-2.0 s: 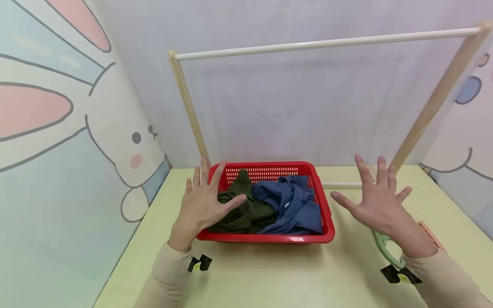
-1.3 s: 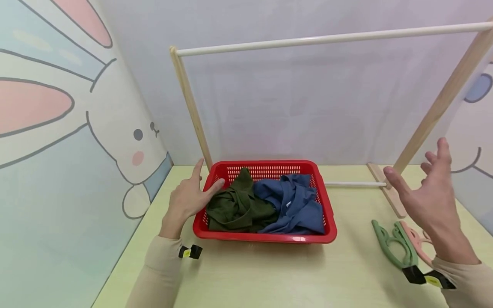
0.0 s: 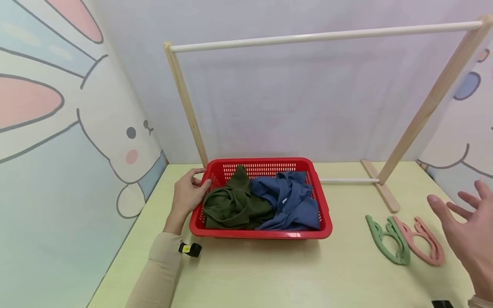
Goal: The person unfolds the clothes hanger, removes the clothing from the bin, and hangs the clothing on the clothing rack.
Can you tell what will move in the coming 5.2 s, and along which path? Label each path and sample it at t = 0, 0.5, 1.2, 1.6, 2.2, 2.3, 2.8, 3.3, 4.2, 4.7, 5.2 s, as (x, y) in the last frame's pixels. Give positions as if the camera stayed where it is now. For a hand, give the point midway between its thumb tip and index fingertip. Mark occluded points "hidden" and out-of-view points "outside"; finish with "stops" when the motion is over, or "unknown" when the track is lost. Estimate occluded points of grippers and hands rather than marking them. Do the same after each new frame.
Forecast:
pink folding clothes hanger: (421, 242) (421, 242) (421, 242) (421, 242) (423, 241) (423, 241) (423, 241) (423, 241) (432, 234) (415, 191) (377, 151)
right hand: (463, 193) (457, 212) (444, 225) (437, 232) (431, 239) (430, 239) (430, 240) (427, 240) (432, 229) (410, 182) (375, 151)

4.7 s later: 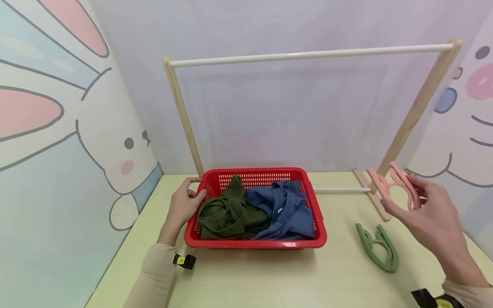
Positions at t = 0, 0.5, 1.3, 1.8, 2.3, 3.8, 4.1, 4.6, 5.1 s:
pink folding clothes hanger: (396, 188) (363, 157) (338, 149) (335, 150) (331, 151) (317, 155) (308, 160) (299, 165) (292, 164)
left hand: (201, 187) (202, 187) (202, 187) (202, 187) (201, 172) (271, 159) (282, 164) stops
right hand: (399, 189) (365, 158) (339, 150) (335, 151) (333, 151) (317, 156) (308, 161) (299, 167) (299, 166)

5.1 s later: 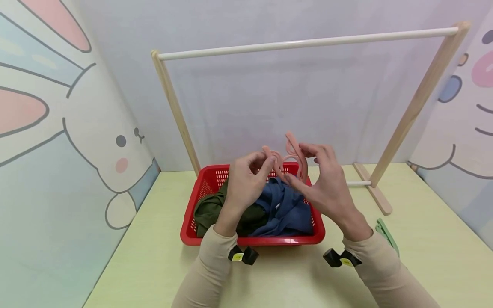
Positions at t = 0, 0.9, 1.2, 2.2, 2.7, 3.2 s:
pink folding clothes hanger: (288, 161) (296, 184) (295, 185) (282, 177) (277, 174) (278, 176)
left hand: (276, 161) (288, 172) (288, 172) (265, 157) (256, 150) (255, 149)
right hand: (296, 162) (306, 163) (305, 166) (320, 162) (325, 177) (320, 193)

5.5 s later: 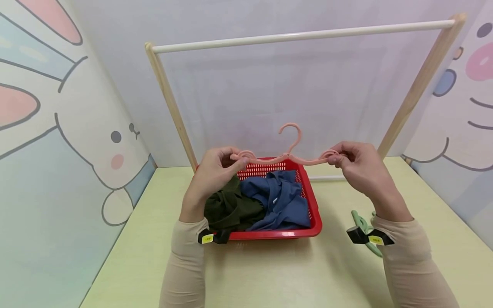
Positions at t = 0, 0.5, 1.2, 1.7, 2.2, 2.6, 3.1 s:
left hand: (248, 163) (254, 171) (258, 177) (256, 176) (266, 168) stops
right hand: (329, 158) (331, 156) (330, 155) (325, 160) (321, 162) (316, 164) (311, 164)

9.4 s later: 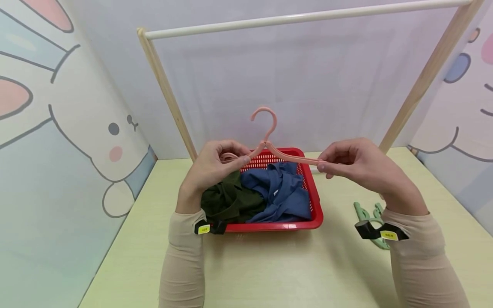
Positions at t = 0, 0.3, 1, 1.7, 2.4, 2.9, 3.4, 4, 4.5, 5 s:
pink folding clothes hanger: (266, 144) (269, 142) (270, 141) (271, 141) (277, 137) (289, 128) (298, 122) stops
left hand: (250, 158) (243, 156) (241, 154) (234, 142) (226, 140) (219, 140) (220, 147) (232, 164) (230, 158) (230, 153)
right hand: (321, 169) (325, 168) (327, 167) (327, 166) (333, 163) (348, 156) (358, 153) (360, 151) (356, 152) (358, 145)

